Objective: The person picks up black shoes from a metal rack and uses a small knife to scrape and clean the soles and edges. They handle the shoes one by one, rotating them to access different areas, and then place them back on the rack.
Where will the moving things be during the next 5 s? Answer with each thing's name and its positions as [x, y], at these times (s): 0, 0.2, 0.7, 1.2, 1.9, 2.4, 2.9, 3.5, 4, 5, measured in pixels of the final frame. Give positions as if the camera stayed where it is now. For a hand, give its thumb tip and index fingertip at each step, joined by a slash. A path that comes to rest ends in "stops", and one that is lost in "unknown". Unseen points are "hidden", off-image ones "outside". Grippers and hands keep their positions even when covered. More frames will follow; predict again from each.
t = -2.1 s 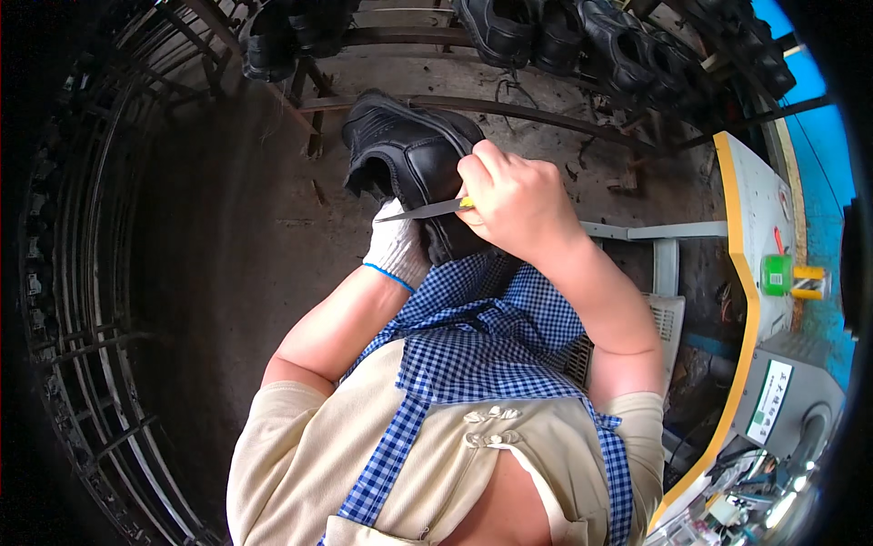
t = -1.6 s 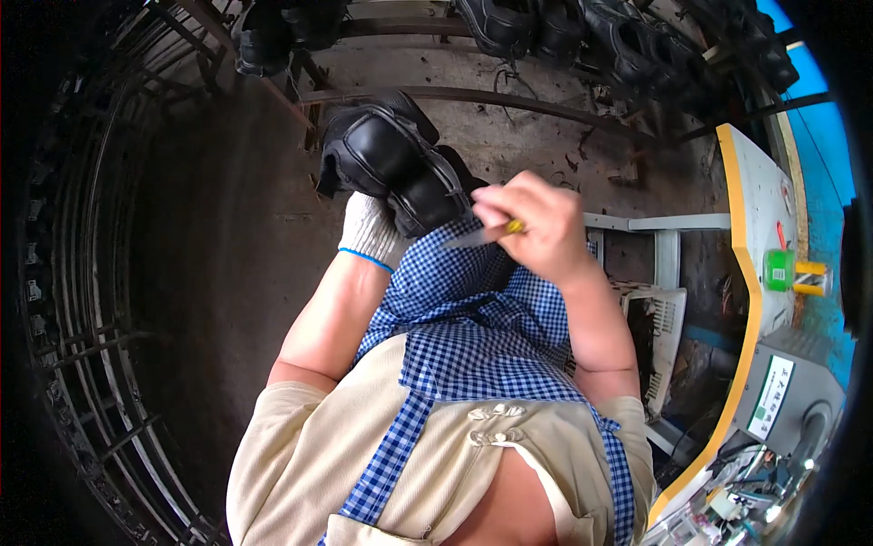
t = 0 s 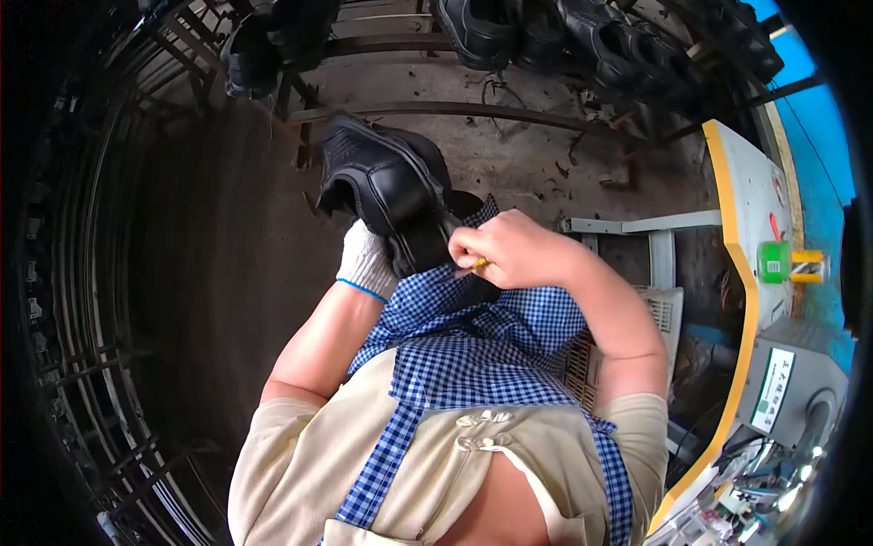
pair of black shoes: [389, 184] [363, 184] [391, 40] [386, 10] stops
pair of black shoes: [505, 33] [505, 33] [505, 33] [505, 33] [485, 28] [524, 31] [536, 100] [509, 137] [454, 134] [428, 139]
small yellow-handled knife: [471, 268] [501, 274] [547, 208] [550, 209] [561, 103] [651, 134] [581, 154] [571, 169] [558, 212] [567, 177]
left hand: [381, 190]/[404, 187] [359, 171]/[376, 161] [370, 67]/[352, 69] outside [469, 33]/[464, 27] [521, 24]/[537, 34] [539, 108]/[552, 118] [507, 145]/[531, 148] [464, 143]/[483, 143] [424, 138]/[446, 133]
right hand: [473, 263]/[468, 257] [521, 272]/[520, 268] [537, 209]/[534, 205] [539, 207]/[534, 204] [557, 104]/[551, 97] [634, 108]/[640, 95] [608, 151]/[615, 139] [583, 169]/[605, 168] [551, 182]/[556, 153] [553, 173]/[552, 156]

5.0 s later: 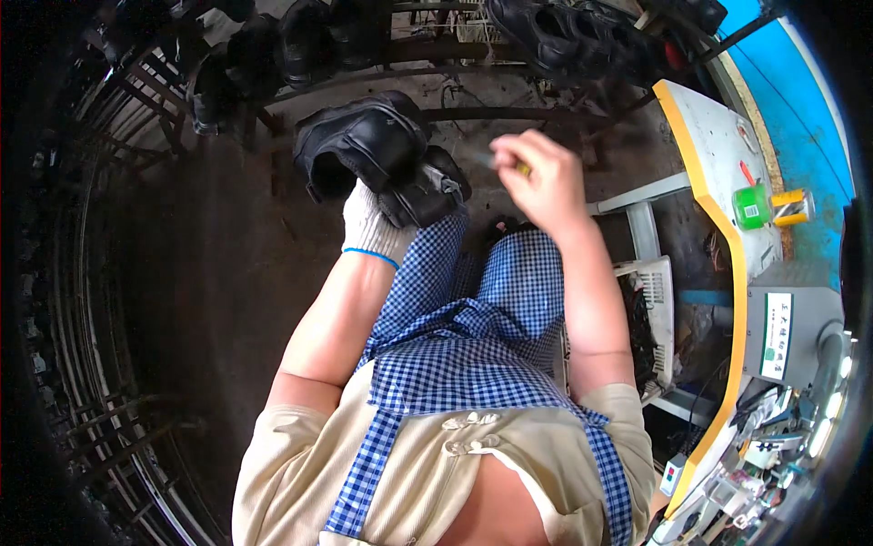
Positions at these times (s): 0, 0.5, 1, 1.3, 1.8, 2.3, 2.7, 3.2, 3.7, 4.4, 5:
small yellow-handled knife: [516, 165] [450, 231] [442, 232] [442, 226] [445, 220] [464, 241] [458, 242] [465, 239] [498, 199] [457, 234] [452, 229]
left hand: [377, 155]/[398, 146] [374, 158]/[399, 148] [387, 160]/[408, 151] [388, 163]/[404, 157] [391, 166]/[406, 162] [391, 162]/[418, 160] [390, 163]/[412, 158] [388, 164]/[410, 160] [389, 162]/[407, 158] [396, 166]/[415, 160] [393, 167]/[414, 168]
right hand: [502, 163]/[497, 148] [458, 206]/[444, 191] [462, 206]/[458, 192] [463, 208]/[470, 202] [456, 216]/[473, 197] [467, 219]/[459, 205] [470, 216]/[450, 198] [474, 209]/[453, 186] [476, 189]/[479, 185] [476, 209]/[466, 196] [478, 206]/[472, 199]

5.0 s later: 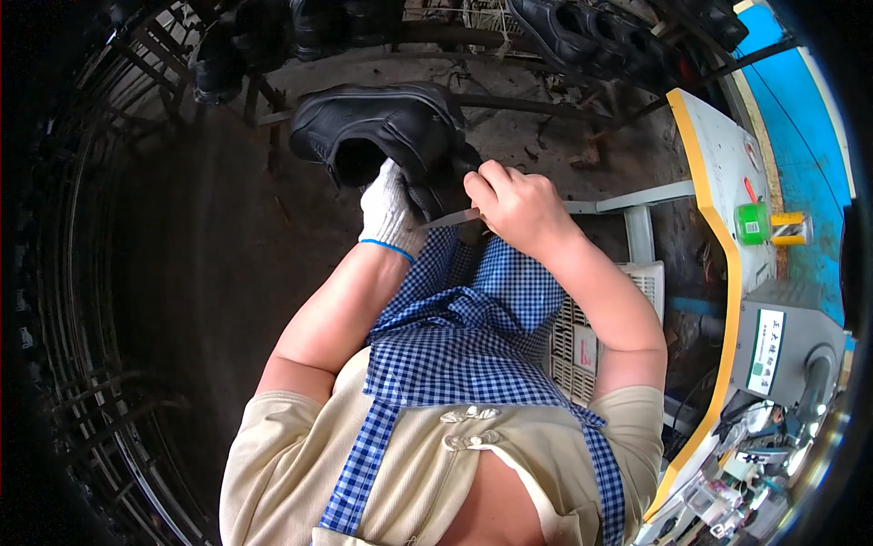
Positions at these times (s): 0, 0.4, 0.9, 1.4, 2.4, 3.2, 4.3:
pair of black shoes: [387, 143] [387, 142] [389, 145] [396, 141] [390, 185] [406, 218] [462, 217]
small yellow-handled knife: [457, 217] [467, 226] [463, 232] [464, 234] [561, 186] [499, 261] [761, 260]
left hand: [399, 147]/[420, 150] [396, 146]/[417, 144] [409, 152]/[423, 148] [414, 156]/[425, 153] [347, 239]/[346, 204] [341, 260]/[364, 230] [402, 241]/[432, 206]
right hand: [485, 195]/[481, 187] [490, 197]/[476, 183] [491, 205]/[486, 194] [493, 205]/[497, 207] [526, 186]/[523, 158] [522, 254]/[528, 231] [754, 232]/[757, 237]

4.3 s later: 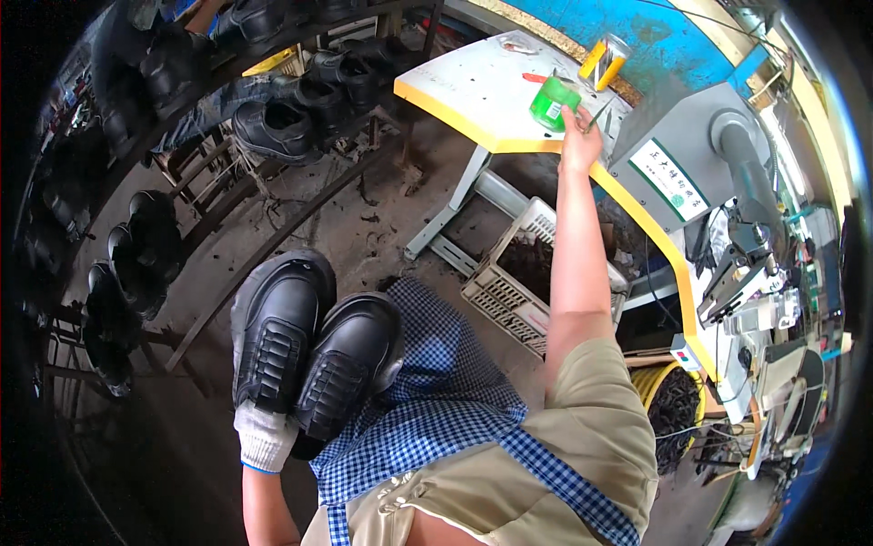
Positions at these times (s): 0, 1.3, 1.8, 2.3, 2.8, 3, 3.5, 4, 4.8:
pair of black shoes: [316, 348] [322, 373] [320, 379] [318, 377] [323, 378] [323, 369] [319, 375] stops
small yellow-handled knife: [595, 120] [421, 233] [376, 225] [365, 300] [620, 128] [615, 110] [392, 247] [317, 292] [320, 291]
thin metal applicator strip: hidden hidden [331, 275] [318, 302] [581, 100] [580, 100] hidden hidden hidden
left hand: [296, 396]/[289, 361] [300, 421]/[291, 392] [304, 431]/[296, 410] [307, 426]/[296, 399] [306, 426]/[293, 427] [303, 423]/[294, 417] [305, 425]/[297, 412] [307, 427]/[299, 402] [307, 432]/[303, 414]
right hand: [566, 108]/[575, 108] [407, 210]/[399, 215] [355, 248]/[351, 248] [338, 298]/[336, 293] [607, 109]/[608, 108] [597, 101]/[600, 102] [371, 255]/[366, 250] [317, 300]/[312, 294] [327, 303]/[323, 294]

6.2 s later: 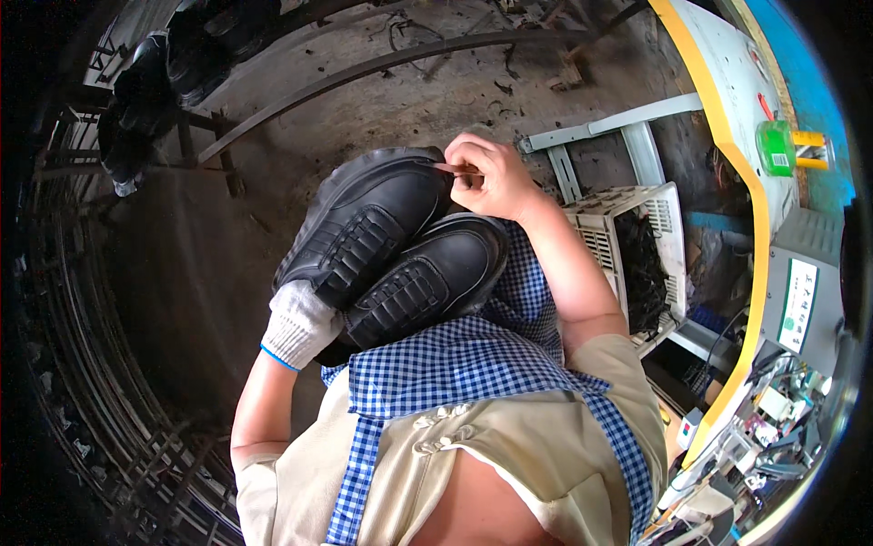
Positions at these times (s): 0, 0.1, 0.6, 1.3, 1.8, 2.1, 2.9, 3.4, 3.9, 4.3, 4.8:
pair of black shoes: [396, 248] [395, 251] [389, 251] outside outside stops
pair of black shoes: outside outside outside outside outside outside outside [557, 23] [517, 55] [507, 76] [495, 79]
small yellow-handled knife: [457, 169] [464, 176] [518, 171] [511, 151] [514, 149] [508, 150] [637, 141] [622, 93] [595, 110] [587, 232] [547, 200]
left hand: [343, 303]/[350, 275] [340, 308]/[345, 271] [345, 303]/[347, 271] outside/[337, 5] outside outside outside [529, 19]/[536, 30] [493, 54]/[507, 68] [502, 70]/[527, 76] [488, 74]/[520, 82]
right hand: [460, 176]/[461, 167] [467, 178]/[470, 170] [529, 175]/[536, 166] [495, 141]/[506, 141] [498, 144]/[510, 142] [492, 144]/[508, 142] [612, 106]/[623, 98] [653, 80]/[658, 72] [622, 102]/[647, 108] [602, 197]/[612, 179] [591, 180]/[598, 188]

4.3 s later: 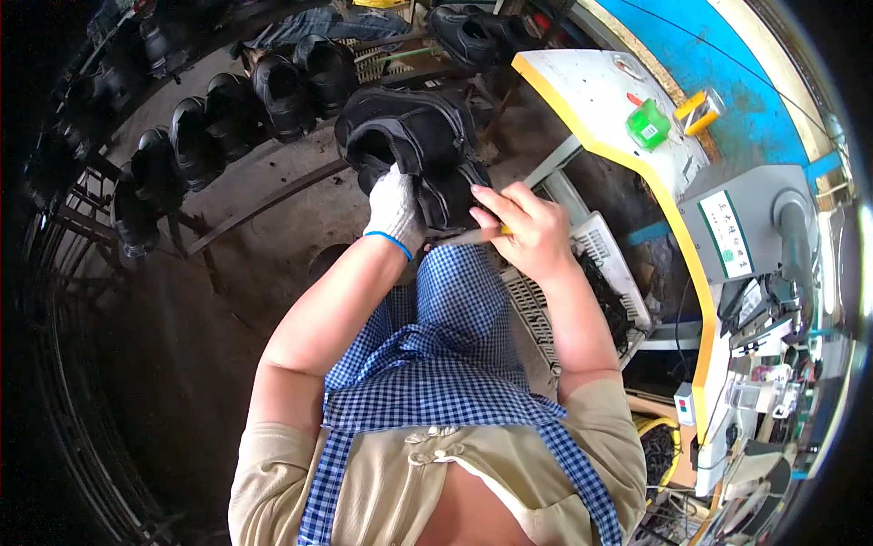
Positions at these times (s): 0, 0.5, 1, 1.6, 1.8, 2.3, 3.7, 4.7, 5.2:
pair of black shoes: [413, 153] [407, 157] [405, 174] [414, 204] [396, 209] [370, 242] [355, 265] [348, 266] [365, 271]
small yellow-handled knife: [480, 235] [452, 227] [475, 230] [567, 191] [554, 181] [483, 216] [456, 265] [514, 222] [419, 226]
left hand: [410, 150]/[430, 151] [403, 156]/[427, 157] [401, 170]/[420, 168] [402, 244]/[391, 246] [367, 270]/[367, 238] [323, 303]/[334, 254] [303, 315]/[319, 277] [298, 322]/[307, 283] [313, 321]/[332, 280]
right hand: [485, 209]/[482, 192] [480, 205]/[485, 207] [469, 238]/[465, 226] [540, 182]/[534, 170] [523, 185]/[521, 161] [492, 222]/[476, 205] [479, 260]/[479, 246] [487, 232]/[495, 225] [432, 218]/[418, 199]

